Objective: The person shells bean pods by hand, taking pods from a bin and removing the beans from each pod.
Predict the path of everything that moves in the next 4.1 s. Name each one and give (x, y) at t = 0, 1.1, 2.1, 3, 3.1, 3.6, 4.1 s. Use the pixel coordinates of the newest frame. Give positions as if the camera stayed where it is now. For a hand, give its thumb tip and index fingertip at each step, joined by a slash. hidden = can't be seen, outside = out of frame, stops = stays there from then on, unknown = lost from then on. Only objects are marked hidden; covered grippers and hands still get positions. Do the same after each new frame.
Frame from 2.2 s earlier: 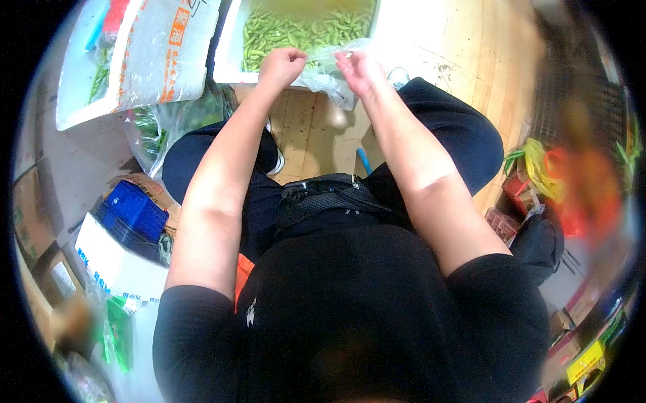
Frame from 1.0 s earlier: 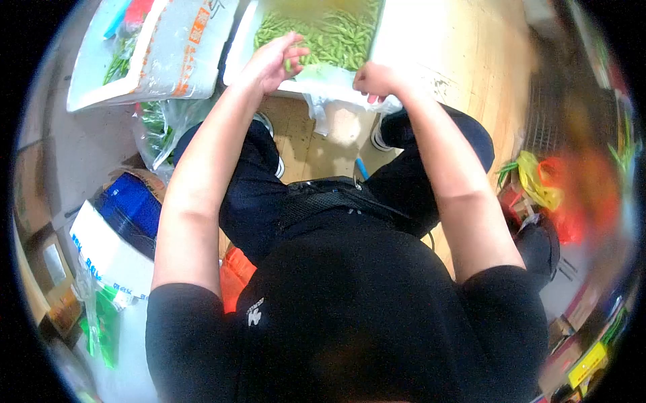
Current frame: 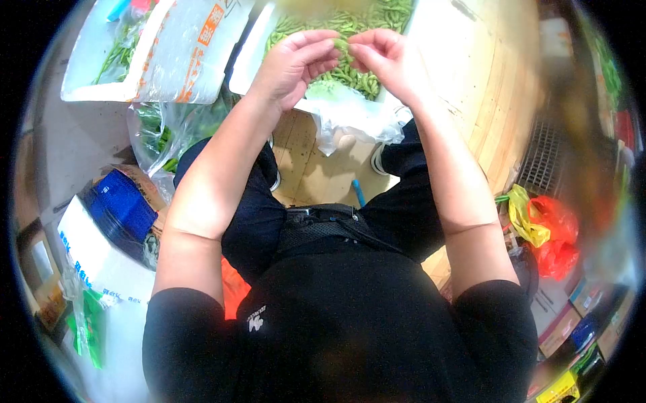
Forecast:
green bean pod: (342, 45) (348, 56) (348, 49) (351, 49) (352, 49) (349, 59) (352, 55)
left hand: (326, 43)/(335, 36) (338, 57)/(343, 48) (345, 57)/(345, 48) (345, 57)/(347, 50) (346, 57)/(348, 50) (341, 56)/(344, 58) (332, 50)/(342, 51)
right hand: (352, 48)/(350, 43) (368, 45)/(369, 42) (355, 52)/(349, 49) (357, 51)/(348, 49) (357, 51)/(350, 48) (354, 62)/(355, 57) (369, 47)/(364, 45)

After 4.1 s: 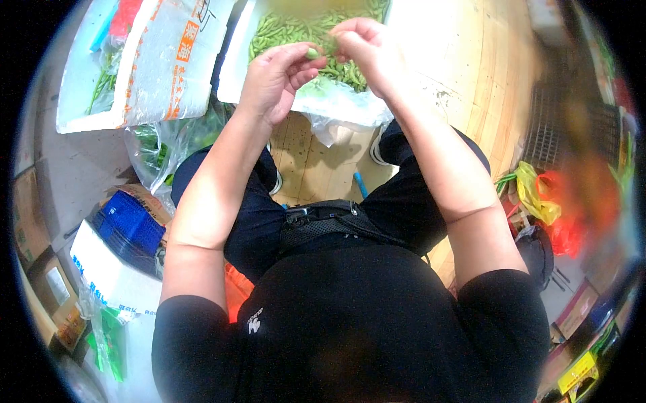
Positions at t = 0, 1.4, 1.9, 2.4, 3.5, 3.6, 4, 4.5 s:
green bean pod: (321, 49) (321, 43) (326, 73) (328, 90) hidden hidden hidden hidden
left hand: (300, 47)/(311, 46) (306, 55)/(312, 43) (358, 134)/(359, 128) (331, 99)/(324, 83) (289, 95)/(312, 85) (282, 86)/(299, 81) (102, 28)/(108, 28) (281, 38)/(288, 34)
right hand: (337, 38)/(333, 37) (339, 36)/(336, 37) (436, 1)/(426, 4) (449, 4)/(439, 6) (317, 131)/(305, 121) (314, 119)/(304, 112) (407, 33)/(401, 30) (385, 37)/(380, 26)

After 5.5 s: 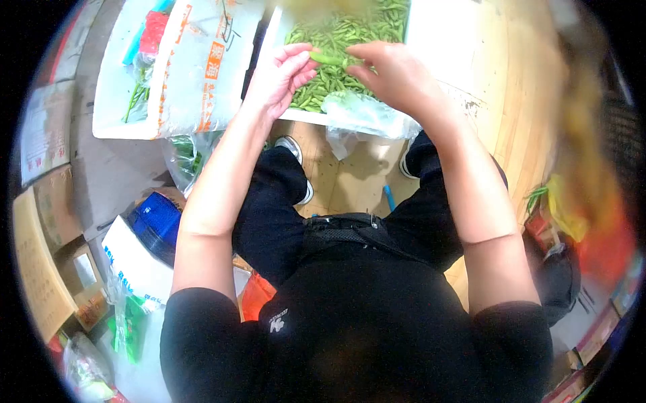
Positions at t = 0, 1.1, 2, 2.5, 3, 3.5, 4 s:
green bean pod: (329, 59) (324, 88) (317, 62) stops
left hand: (305, 53)/(309, 47) (321, 90)/(323, 94) (305, 63)/(323, 70) (306, 70)/(317, 56) (315, 76)/(318, 69) (313, 73)/(318, 65) (304, 66)/(316, 61)
right hand: (353, 67)/(357, 56) (330, 93)/(329, 86) (325, 47)/(321, 41) (326, 48)/(318, 45) (318, 64)/(312, 60) (323, 62)/(314, 57) (329, 57)/(320, 53)

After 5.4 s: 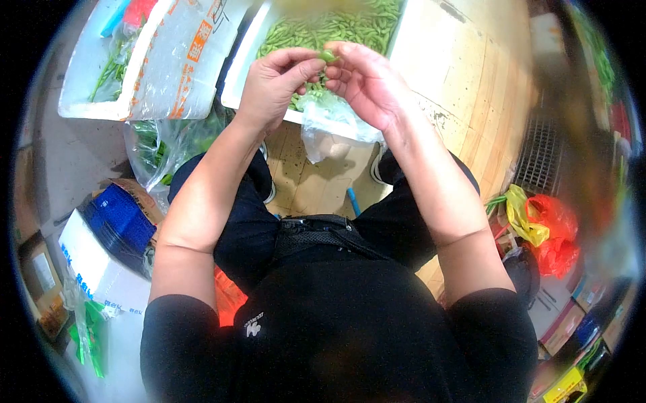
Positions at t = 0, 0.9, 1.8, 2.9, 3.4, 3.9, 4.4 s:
green bean pod: (327, 56) (326, 68) (322, 69) (324, 64) (328, 70) (328, 65) (229, 64)
left hand: (317, 64)/(321, 58) (314, 68)/(322, 63) (313, 69)/(320, 66) (310, 66)/(316, 58) (318, 70)/(321, 62) (299, 59)/(304, 58) (220, 46)/(230, 38)
right hand: (342, 50)/(332, 48) (334, 67)/(327, 63) (325, 75)/(326, 69) (334, 57)/(329, 49) (334, 70)/(329, 63) (331, 66)/(335, 62) (136, 11)/(136, 6)

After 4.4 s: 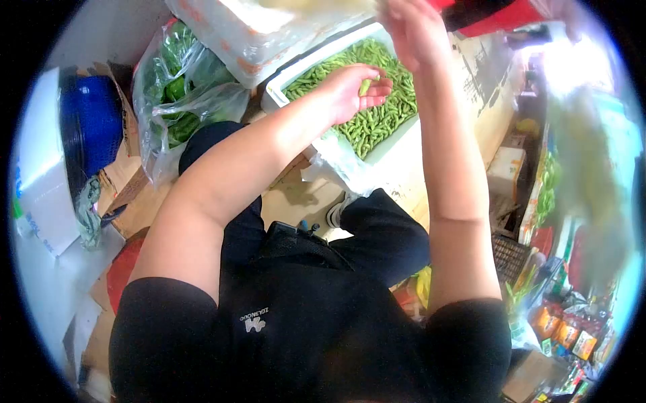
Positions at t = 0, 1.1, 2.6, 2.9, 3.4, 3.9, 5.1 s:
green bean pod: (364, 88) (385, 107) (410, 114) (414, 121) stops
left hand: (374, 72)/(383, 74) (395, 108)/(396, 94) (403, 112)/(404, 110) (410, 124)/(411, 119) (410, 129)/(410, 125) (409, 131)/(410, 126) (406, 124)/(402, 124)
right hand: outside (428, 130)/(425, 124) (415, 124)/(416, 119) (417, 126)/(415, 118) (416, 128)/(413, 120) (420, 130)/(415, 122) (424, 127)/(421, 123)

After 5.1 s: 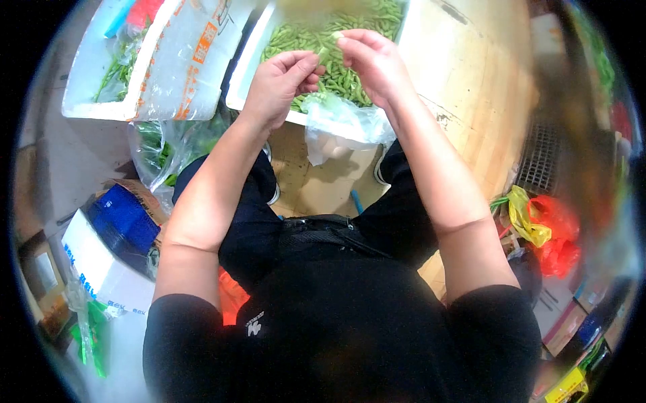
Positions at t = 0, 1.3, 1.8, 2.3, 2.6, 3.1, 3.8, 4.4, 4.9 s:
green bean pod: hidden hidden hidden (319, 56) (326, 65) (321, 79) (326, 53) (344, 44) (328, 56)
left hand: (313, 57)/(318, 58) (283, 79)/(286, 73) (286, 92)/(286, 89) (303, 50)/(305, 45) (314, 66)/(318, 61) (318, 76)/(316, 87) (315, 49)/(326, 54) (321, 55)/(333, 54) (332, 67)/(330, 61)
right hand: (341, 42)/(337, 39) (399, 31)/(389, 19) (397, 25)/(385, 20) (353, 44)/(346, 38) (339, 69)/(335, 62) (332, 79)/(334, 77) (335, 54)/(336, 51) (353, 38)/(341, 34) (335, 55)/(327, 50)

